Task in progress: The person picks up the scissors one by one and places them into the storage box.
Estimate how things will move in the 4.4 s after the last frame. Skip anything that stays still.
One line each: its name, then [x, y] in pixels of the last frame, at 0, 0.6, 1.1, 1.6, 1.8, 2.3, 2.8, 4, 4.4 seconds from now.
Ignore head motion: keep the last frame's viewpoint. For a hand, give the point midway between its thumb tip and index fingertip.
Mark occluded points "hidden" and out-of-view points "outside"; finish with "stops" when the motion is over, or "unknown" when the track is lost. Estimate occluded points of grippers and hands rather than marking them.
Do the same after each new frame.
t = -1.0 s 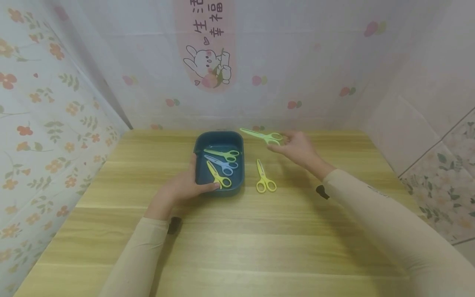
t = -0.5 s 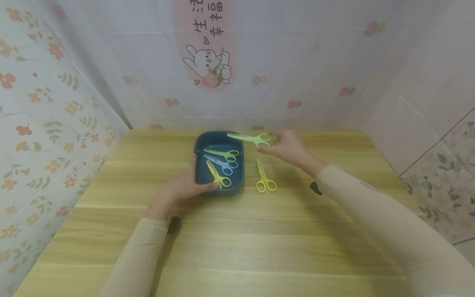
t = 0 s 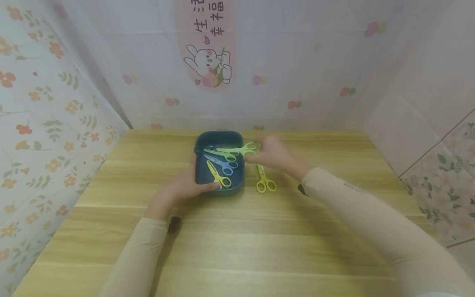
light green scissors: [240, 150] [226, 160] [227, 160] [221, 163] [219, 172] stops
right hand: [250, 154] [240, 167] [237, 171] [227, 172] [226, 171] [234, 168] [244, 157] [268, 190] [278, 189]

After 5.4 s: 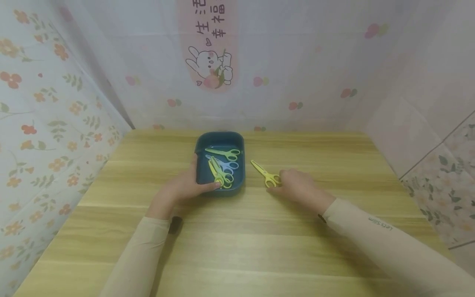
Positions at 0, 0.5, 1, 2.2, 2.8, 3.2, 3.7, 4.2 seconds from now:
yellow scissors: [266, 175] [266, 174] [267, 166] [267, 155] [255, 146] [246, 142] [226, 145] [214, 156]
right hand: [278, 190] [276, 187] [276, 167] [274, 157] [262, 152] [251, 141] [231, 151] [217, 162]

